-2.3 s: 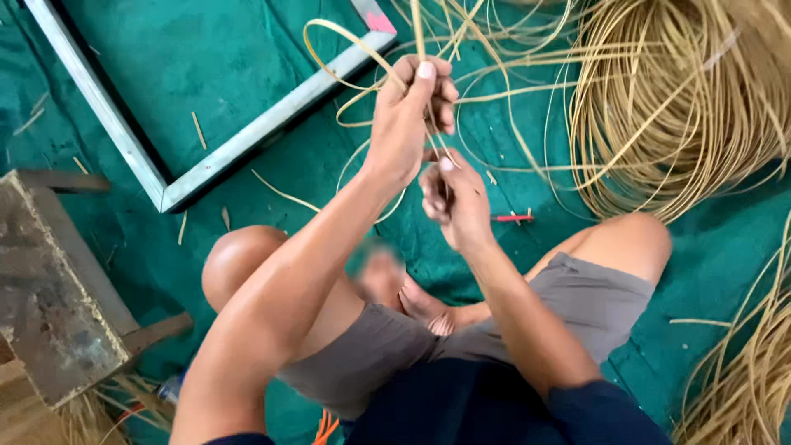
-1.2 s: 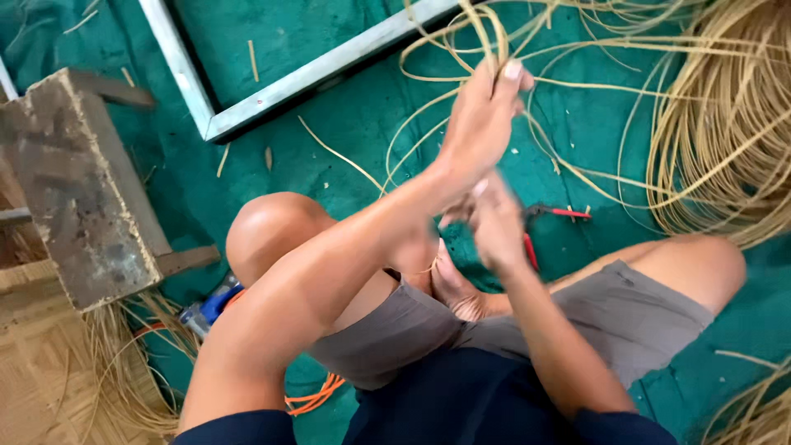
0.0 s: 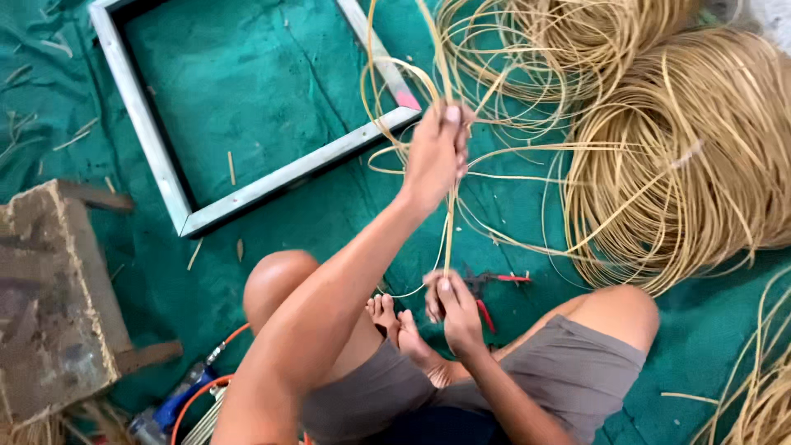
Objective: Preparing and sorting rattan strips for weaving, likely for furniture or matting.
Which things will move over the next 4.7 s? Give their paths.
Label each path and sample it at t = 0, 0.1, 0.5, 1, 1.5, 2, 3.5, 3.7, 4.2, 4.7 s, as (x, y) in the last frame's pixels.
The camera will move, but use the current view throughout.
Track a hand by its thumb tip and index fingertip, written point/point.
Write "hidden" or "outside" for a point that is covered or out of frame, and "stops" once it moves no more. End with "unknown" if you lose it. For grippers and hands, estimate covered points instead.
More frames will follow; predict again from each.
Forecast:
bunch of rattan strips: (447, 124) (439, 128) (466, 169) (474, 191) (497, 209) (494, 201) (336, 159) (392, 241) (413, 260) (453, 243)
left hand: (449, 108)/(473, 116) (440, 101)/(464, 102) (473, 172)/(494, 183) (488, 195)/(507, 209) (520, 219)/(522, 246) (371, 188)/(370, 200) (278, 193)/(283, 197) (354, 236)/(356, 243) (298, 229)/(297, 226) (457, 243)/(454, 244)
right hand: (445, 275)/(427, 275) (457, 285)/(439, 289) (485, 267)/(466, 272) (489, 248)/(473, 240) (530, 239)/(491, 226) (627, 198)/(619, 201) (473, 240)/(467, 237) (402, 248)/(384, 234) (452, 230)/(435, 239) (421, 263)/(413, 265)

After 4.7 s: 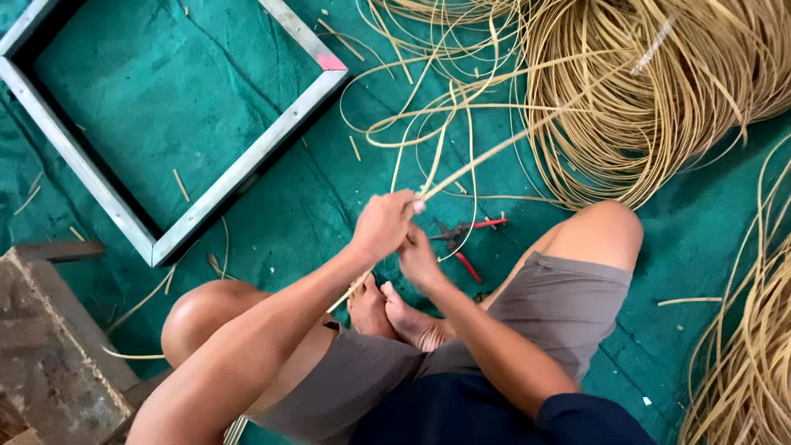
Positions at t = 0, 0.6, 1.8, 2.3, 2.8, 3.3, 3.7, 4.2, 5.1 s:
bunch of rattan strips: (414, 204) (405, 223) (411, 222) (443, 141) (450, 96) (446, 120) (385, 77) (399, 101) (324, 86)
left hand: (414, 205)/(412, 207) (403, 227)/(398, 238) (407, 221)/(403, 235) (431, 150)/(441, 144) (448, 105)/(422, 103) (430, 6)/(442, 32) outside/(405, 22) outside (357, 48)/(353, 82)
right hand: (391, 231)/(382, 235) (415, 227)/(411, 228) (425, 230)/(422, 233) (444, 145)/(444, 142) (485, 80)/(490, 84) (487, 194)/(494, 198) (489, 209)/(497, 184) (437, 226)/(432, 238) (617, 87)/(616, 76)

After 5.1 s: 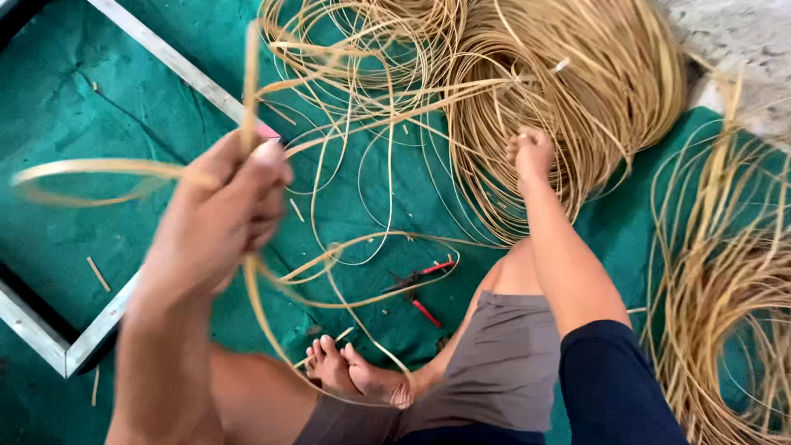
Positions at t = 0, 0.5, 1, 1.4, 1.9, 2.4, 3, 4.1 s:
bunch of rattan strips: (251, 185) (202, 165) (327, 166) (326, 182) (133, 242) (197, 215) (307, 183) (365, 160)
clear plastic tie strip: (560, 66) (560, 66) (399, 271) (385, 307) stops
left hand: (282, 147)/(281, 177) (210, 124)/(222, 150) (338, 183)/(314, 199) (341, 190)/(336, 212) (29, 216)/(41, 249) (137, 116)/(136, 138) (270, 65)/(274, 91) (379, 171)/(360, 174)
right hand: (521, 136)/(519, 127) (520, 76)/(516, 71) (425, 323)/(419, 327) (479, 207)/(478, 206) (476, 126)/(481, 133) (554, 133)/(590, 124) (360, 294)/(359, 299) (382, 166)/(372, 142)

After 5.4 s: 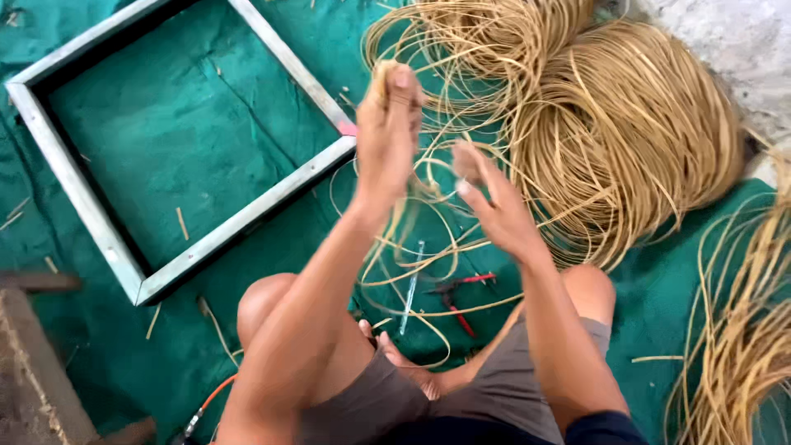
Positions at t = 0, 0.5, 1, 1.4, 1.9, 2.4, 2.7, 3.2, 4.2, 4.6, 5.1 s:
bunch of rattan strips: (402, 173) (518, 137) (413, 175) (453, 185) (409, 189) (415, 199) (431, 203) (451, 195) (369, 172) (417, 194) (436, 204)
left hand: (398, 76)/(417, 103) (485, 127)/(515, 179) (404, 63)/(419, 87) (465, 110)/(478, 131) (403, 77)/(420, 97) (438, 113)/(448, 130) (480, 171)/(475, 196) (506, 164)/(482, 131) (342, 56)/(354, 77) (425, 95)/(447, 109) (415, 79)/(430, 86)
right hand: (458, 198)/(450, 159) (588, 125)/(537, 126) (480, 260)/(478, 271) (454, 213)/(442, 224) (480, 241)/(441, 223) (415, 278)/(409, 292) (489, 199)/(502, 162) (495, 177)/(481, 175) (443, 282)/(418, 195) (416, 213)/(409, 206) (527, 220)/(503, 235)

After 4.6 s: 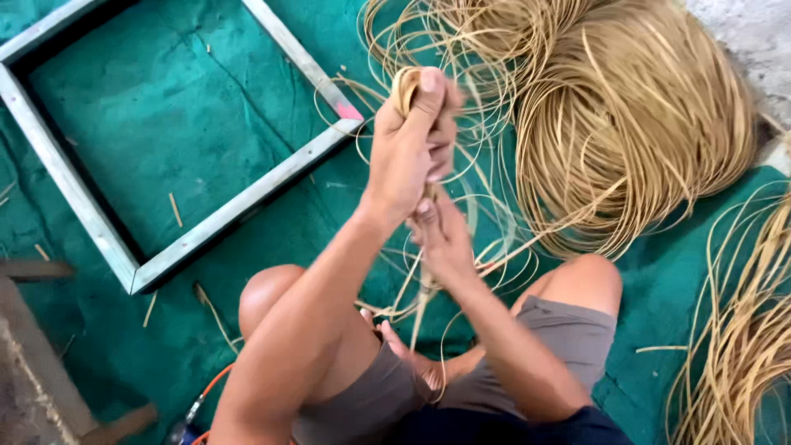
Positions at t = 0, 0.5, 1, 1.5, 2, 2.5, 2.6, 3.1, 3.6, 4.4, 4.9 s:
bunch of rattan strips: (428, 185) (447, 195) (417, 195) (411, 188) (437, 172) (316, 161) (335, 170) (404, 180) (400, 189) (457, 175) (347, 177)
left hand: (443, 76)/(467, 92) (427, 55)/(443, 63) (416, 80)/(433, 104) (429, 72)/(434, 96) (474, 137)/(470, 167) (202, 10)/(229, 25) (284, 20)/(309, 45) (424, 75)/(440, 100) (443, 105)/(451, 129) (492, 184)/(495, 154) (322, 42)/(332, 55)
right hand: (424, 204)/(417, 195) (545, 214)/(519, 230) (508, 238)/(517, 264) (427, 289)/(425, 278) (479, 176)/(483, 135) (552, 184)/(543, 189) (561, 147)/(555, 151) (403, 222)/(390, 239) (404, 267)/(401, 273) (493, 148)/(496, 139) (480, 180)/(470, 196)

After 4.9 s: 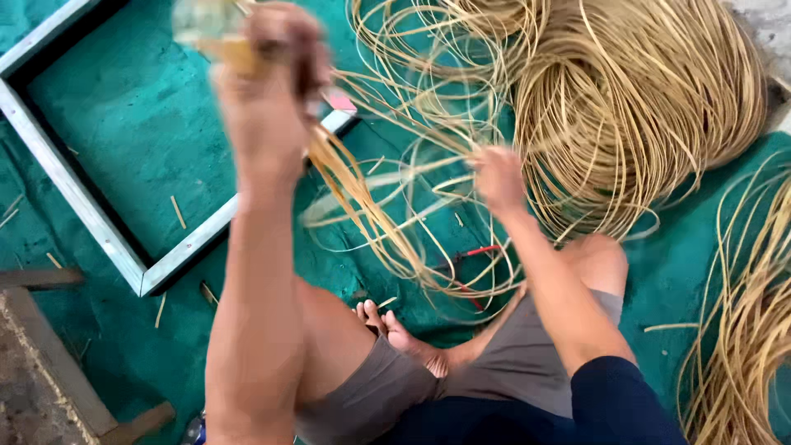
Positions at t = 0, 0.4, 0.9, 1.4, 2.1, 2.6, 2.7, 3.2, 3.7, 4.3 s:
bunch of rattan strips: (331, 167) (325, 160) (402, 157) (492, 136) (422, 138) (411, 164) (396, 170) (429, 169) (436, 182) (544, 222)
left hand: (293, 28)/(306, 41) (250, 14)/(289, 24) (404, 49)/(426, 84) (477, 97)/(505, 125) (404, 67)/(425, 86) (393, 50)/(398, 60) (362, 36)/(373, 57) (424, 71)/(428, 113) (443, 74)/(469, 78) (458, 117)/(459, 131)
right hand: (479, 162)/(470, 180) (585, 73)/(598, 65) (414, 161)/(407, 129) (584, 127)/(559, 132) (523, 186)/(548, 154) (450, 270)/(449, 288) (455, 305)/(455, 318) (439, 182)/(422, 186) (434, 240)/(414, 246) (557, 219)/(540, 235)

